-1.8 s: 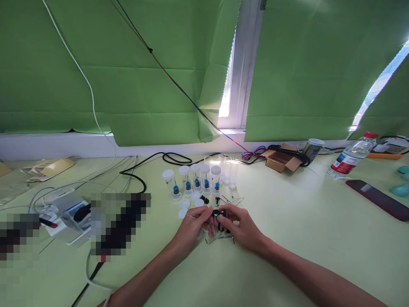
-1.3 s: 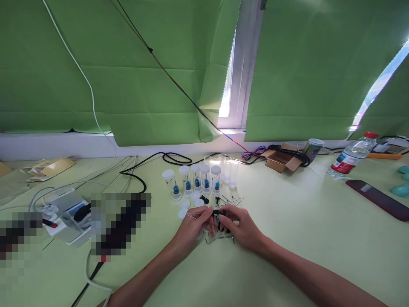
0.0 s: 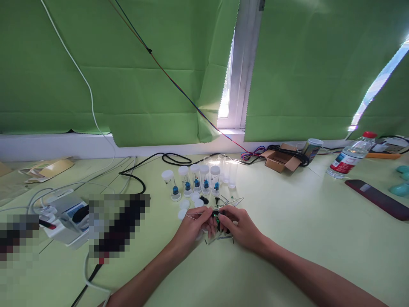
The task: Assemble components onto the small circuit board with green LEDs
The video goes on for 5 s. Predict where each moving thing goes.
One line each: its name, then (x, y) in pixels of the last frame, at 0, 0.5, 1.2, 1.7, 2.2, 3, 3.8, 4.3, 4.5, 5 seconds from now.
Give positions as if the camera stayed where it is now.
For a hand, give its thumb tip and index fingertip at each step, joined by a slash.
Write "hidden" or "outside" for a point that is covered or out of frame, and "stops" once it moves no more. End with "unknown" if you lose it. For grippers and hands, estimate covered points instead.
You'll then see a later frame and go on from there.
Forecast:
right hand: (220, 216)/(218, 220) (220, 216)/(218, 221) (220, 216)/(219, 222) (220, 215)/(219, 222) (220, 216)/(219, 222) (220, 214)/(223, 228) (220, 216)/(217, 217) (221, 215)/(218, 218) (219, 217)/(216, 212) (221, 214)/(221, 225)

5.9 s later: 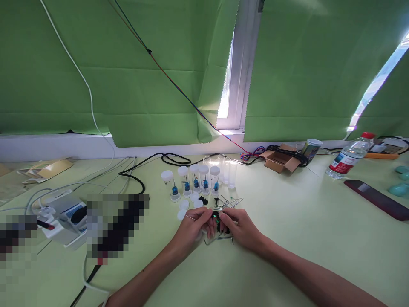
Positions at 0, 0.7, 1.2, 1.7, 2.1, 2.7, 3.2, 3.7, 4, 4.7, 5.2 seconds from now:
right hand: (221, 213)/(224, 229) (220, 216)/(220, 225) (220, 214)/(221, 227) (220, 214)/(219, 225) (220, 214)/(219, 226) (220, 213)/(221, 228) (220, 213)/(220, 227) (220, 214)/(222, 229) (220, 214)/(222, 228) (221, 213)/(225, 230) (219, 216)/(216, 214)

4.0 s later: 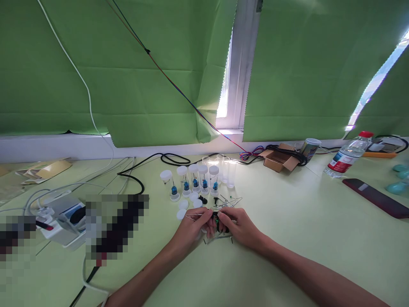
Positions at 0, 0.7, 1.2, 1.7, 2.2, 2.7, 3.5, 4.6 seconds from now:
right hand: (219, 213)/(222, 227) (220, 213)/(224, 229) (218, 215)/(215, 214) (220, 212)/(224, 229) (217, 219)/(217, 213) (219, 214)/(222, 225) (219, 216)/(219, 224) (219, 214)/(223, 230)

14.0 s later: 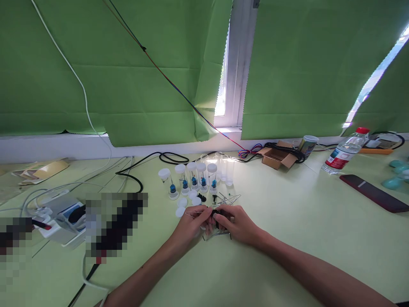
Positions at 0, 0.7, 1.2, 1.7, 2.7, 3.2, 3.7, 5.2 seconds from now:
right hand: (215, 215)/(216, 223) (216, 215)/(217, 225) (216, 215)/(216, 224) (216, 216)/(217, 225) (217, 217)/(219, 226) (217, 216)/(220, 225) (217, 212)/(223, 229) (218, 210)/(222, 229)

